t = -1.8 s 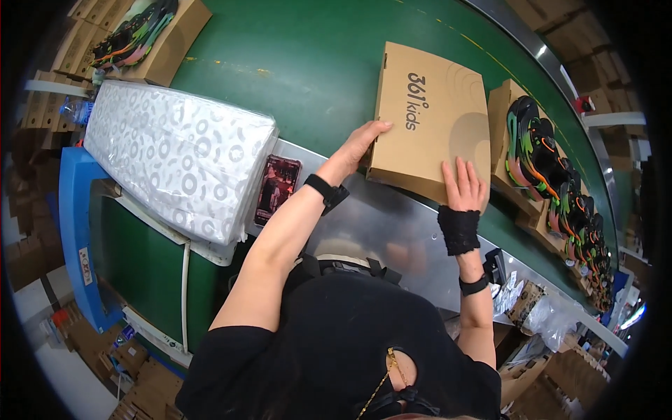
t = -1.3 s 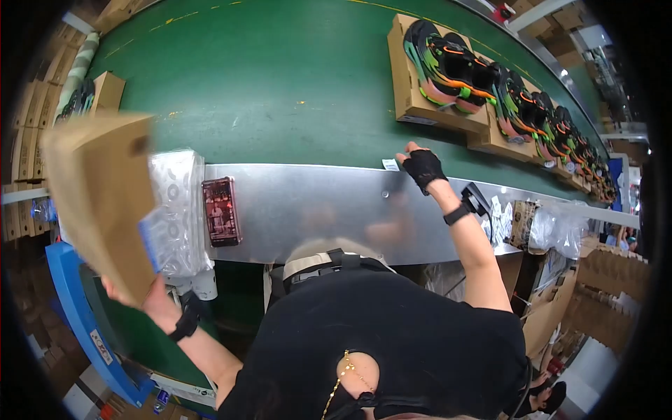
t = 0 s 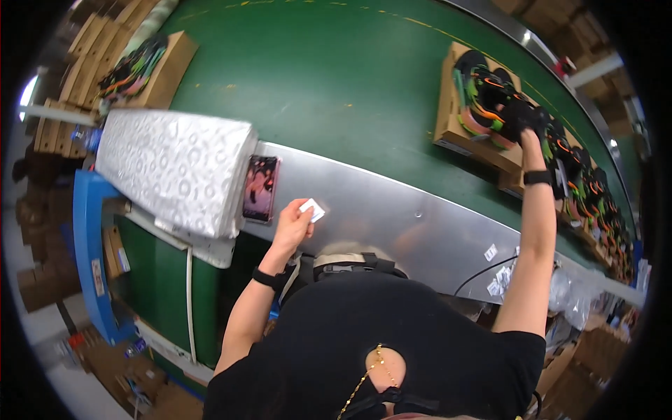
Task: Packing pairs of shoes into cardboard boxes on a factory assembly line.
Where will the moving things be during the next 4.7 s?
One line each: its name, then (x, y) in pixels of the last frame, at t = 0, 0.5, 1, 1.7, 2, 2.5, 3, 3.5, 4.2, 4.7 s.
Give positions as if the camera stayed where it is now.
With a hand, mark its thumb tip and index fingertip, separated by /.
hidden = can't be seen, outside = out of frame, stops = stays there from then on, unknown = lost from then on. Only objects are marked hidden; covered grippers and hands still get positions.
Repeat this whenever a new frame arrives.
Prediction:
cardboard shoe box: (475, 110) (475, 110) (473, 104) (434, 123) (416, 115) (412, 113) (408, 109) (348, 87) stops
black and green sneaker: (478, 97) (381, 237) (368, 242) (368, 242) (368, 242) (368, 242) (368, 242) (368, 242) (368, 242) (354, 235)
black and green sneaker: (504, 97) (399, 197) (381, 203) stops
patterned tissue paper sheet: hidden hidden hidden hidden hidden (175, 169) (149, 154) (325, 81) (414, 105) (408, 99)
small white desiccant packet: (312, 210) (373, 170) (389, 177) (346, 121) (348, 137) (348, 137) (348, 137) (348, 137) hidden hidden
left hand: (312, 207)/(313, 207) (368, 172)/(365, 164) (383, 181)/(374, 179) (343, 136)/(340, 124) (311, 153)/(301, 136) (198, 185)/(190, 178) (112, 147)/(118, 142) (387, 74)/(371, 30) (293, 102)/(293, 116) (290, 113)/(292, 112)
right hand: (498, 109)/(507, 107) (425, 234)/(429, 228) (456, 140)/(456, 112) (515, 190)/(516, 179) (484, 181)/(471, 181) (391, 162)/(380, 152) (372, 168)/(358, 142) (476, 87)/(481, 69) (554, 191)/(552, 191) (395, 253)/(400, 247)

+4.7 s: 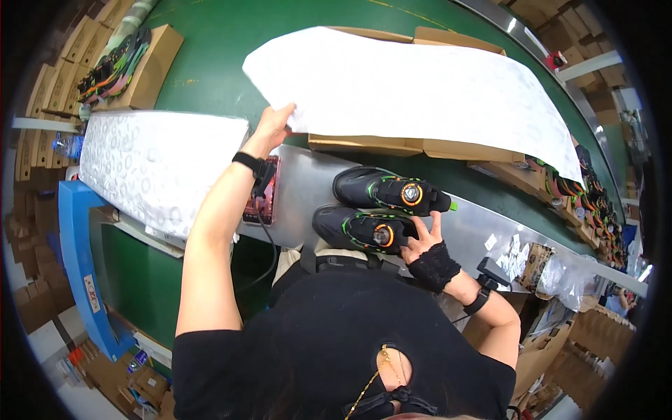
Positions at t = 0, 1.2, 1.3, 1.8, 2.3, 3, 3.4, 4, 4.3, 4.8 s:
cardboard shoe box: (415, 131) (415, 131) (415, 131) (415, 131) (415, 131) (415, 131) (392, 72) (384, 83) (381, 86) (369, 53)
black and green sneaker: (393, 191) (393, 191) (393, 191) (393, 191) (384, 192) (320, 113) (356, 94) hidden hidden hidden
patterned tissue paper sheet: (415, 92) (412, 84) (397, 94) (387, 97) (395, 91) (395, 91) (395, 91) hidden hidden hidden
left hand: (296, 104)/(297, 102) (319, 89)/(311, 73) (340, 92)/(334, 80) (352, 115)/(355, 100) (381, 214)/(389, 176) (319, 108)/(321, 103) (359, 78)/(362, 91) (345, 106)/(339, 114) (345, 102)/(351, 109) (242, 75)/(276, 71)
right hand: (409, 248)/(413, 241) (331, 107)/(332, 108) (333, 133)/(335, 123) (437, 185)/(444, 173) (402, 211)/(414, 174) (413, 183)/(410, 172) (412, 163)/(419, 157) (417, 159)/(403, 134) (429, 153)/(413, 124) (478, 132)/(490, 108)

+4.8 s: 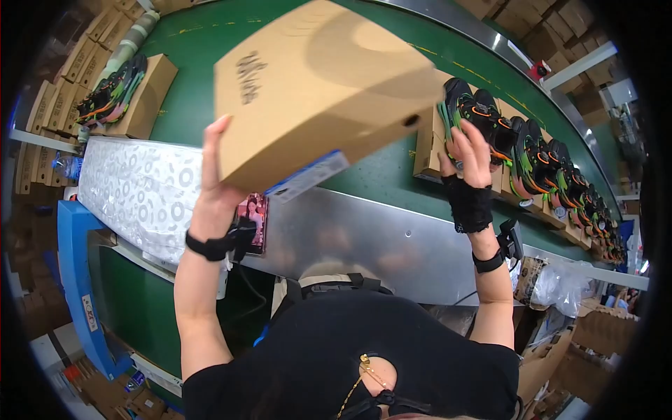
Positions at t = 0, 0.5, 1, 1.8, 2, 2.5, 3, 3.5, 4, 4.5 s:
cardboard shoe box: (320, 100) (117, 275) (135, 345) hidden hidden hidden hidden hidden hidden hidden
cardboard shoe box: (441, 142) (441, 142) (441, 142) (430, 137) (415, 140) (402, 130) (392, 134) (390, 141) (345, 114) (345, 114)
black and green sneaker: (462, 118) (455, 120) (388, 187) (357, 263) stops
black and green sneaker: (491, 124) (486, 123) (425, 154) (363, 224) stops
small white desiccant packet: hidden hidden hidden hidden hidden hidden hidden hidden (483, 263) (422, 161)
left hand: (220, 120)/(251, 114) (114, 298)/(133, 283) (238, 224)/(236, 214) (394, 201)/(375, 175) (395, 196)/(389, 160) (396, 178)/(403, 152) (404, 188)/(414, 162) (310, 160)/(294, 151) (202, 197)/(199, 188) (183, 215)/(180, 217)
right hand: (448, 156)/(457, 130) (463, 151)/(477, 130) (437, 231)/(445, 215) (426, 176)/(435, 148) (434, 198)/(462, 170) (414, 181)/(443, 157) (426, 190)/(448, 167) (494, 194)/(491, 183) (475, 258)/(479, 256) (419, 175)/(428, 149)

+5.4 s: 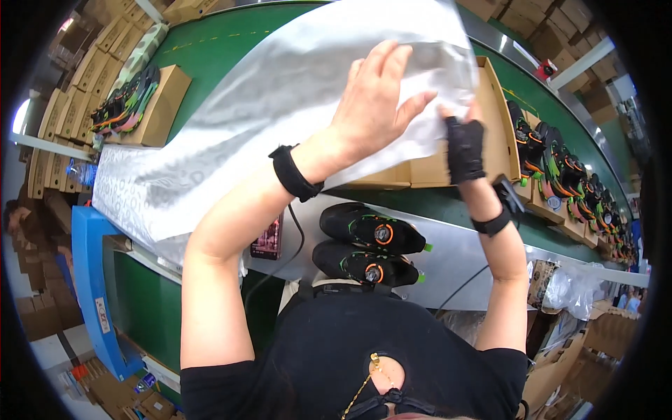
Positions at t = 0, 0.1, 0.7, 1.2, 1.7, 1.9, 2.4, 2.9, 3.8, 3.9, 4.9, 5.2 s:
cardboard shoe box: (430, 147) (430, 147) (430, 147) (430, 147) (430, 147) (430, 147) (430, 147) (430, 147) (430, 147) (430, 147) (343, 120) (347, 115)
black and green sneaker: (368, 266) (368, 266) (368, 266) (368, 266) (357, 255) (340, 137) (322, 170) hidden hidden hidden hidden hidden
black and green sneaker: (374, 229) (374, 229) (374, 229) (374, 229) (374, 229) (374, 229) (374, 229) (374, 229) (325, 180) (323, 169) hidden hidden
patterned tissue paper sheet: (320, 110) (353, 109) (404, 116) (372, 122) (375, 125) (374, 118) (363, 103) (375, 117) (377, 106) (377, 106) hidden hidden
left hand: (422, 98)/(406, 55) (401, 119)/(397, 76) (255, 122)/(228, 117) (248, 121)/(242, 121) (240, 121)/(232, 125) (235, 117)/(226, 121) (320, 101)/(330, 110) (324, 170)/(322, 147) (313, 206)/(311, 175) (311, 193)/(310, 167) (305, 139)/(301, 149) (296, 126)/(312, 133)
right hand: (448, 109)/(460, 94) (504, 108)/(518, 102) (568, 162)/(588, 159) (451, 161)/(451, 137) (391, 274)/(394, 269) (369, 194)/(364, 160) (316, 158)/(318, 145) (443, 179)/(444, 164) (403, 180)/(401, 155) (401, 192)/(399, 170) (386, 172)/(369, 155) (383, 164)/(370, 145)

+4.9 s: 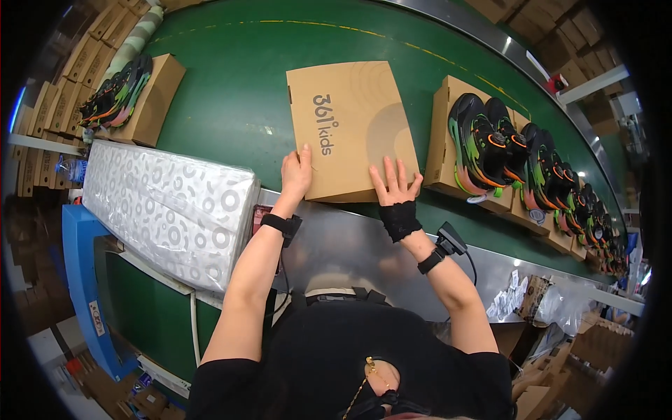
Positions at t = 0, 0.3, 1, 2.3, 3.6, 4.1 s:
cardboard shoe box: (352, 131) (358, 129) (121, 261) hidden hidden hidden
cardboard shoe box: (470, 147) (470, 147) (475, 146) (190, 99) stops
pair of black and green sneakers: (486, 142) (486, 142) (488, 140) (161, 100) stops
black and green sneaker: (538, 168) (538, 168) (538, 168) (538, 168) (499, 147) (375, 288)
black and green sneaker: (559, 178) (559, 178) (559, 178) (559, 178) (531, 157) (379, 253)
left hand: (309, 147)/(303, 155) (301, 134)/(316, 140) (129, 311)/(150, 290) (201, 237)/(179, 233) (222, 227)/(207, 214) (427, 238)/(419, 229)
right hand: (391, 187)/(375, 168) (390, 181)/(379, 161) (510, 203)/(496, 206) (195, 147)/(193, 155) (524, 171)/(527, 169) (413, 273)/(418, 268)

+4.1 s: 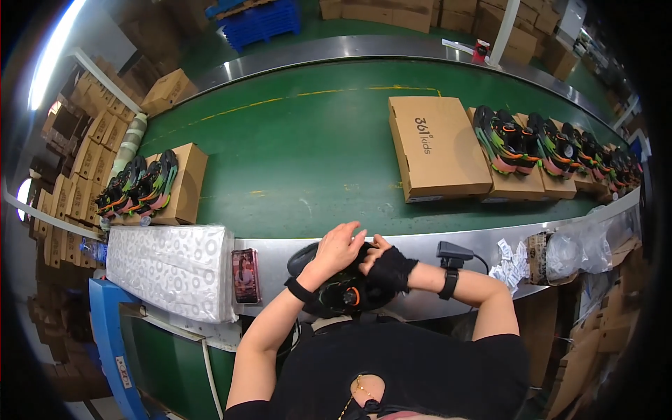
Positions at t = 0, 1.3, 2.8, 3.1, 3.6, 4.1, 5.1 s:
cardboard shoe box: (438, 147) (363, 168) (346, 166) (322, 159) stops
patterned tissue paper sheet: hidden (161, 265) (156, 259) (206, 211) (339, 179) (328, 149) (367, 161)
small white desiccant packet: hidden (481, 277) (300, 188) (300, 188) (300, 188) hidden hidden
left hand: (362, 235)/(356, 230) (327, 234)/(319, 230) (127, 257)/(131, 259) (248, 178)/(247, 173) (291, 211)/(292, 182) (262, 202)/(263, 194) (257, 190)/(262, 193)
right hand: (370, 273)/(375, 267) (470, 272)/(471, 270) (318, 240)/(310, 224) (286, 190)/(296, 154) (484, 145)/(497, 136) (506, 161)/(517, 155) (366, 309)/(369, 280)

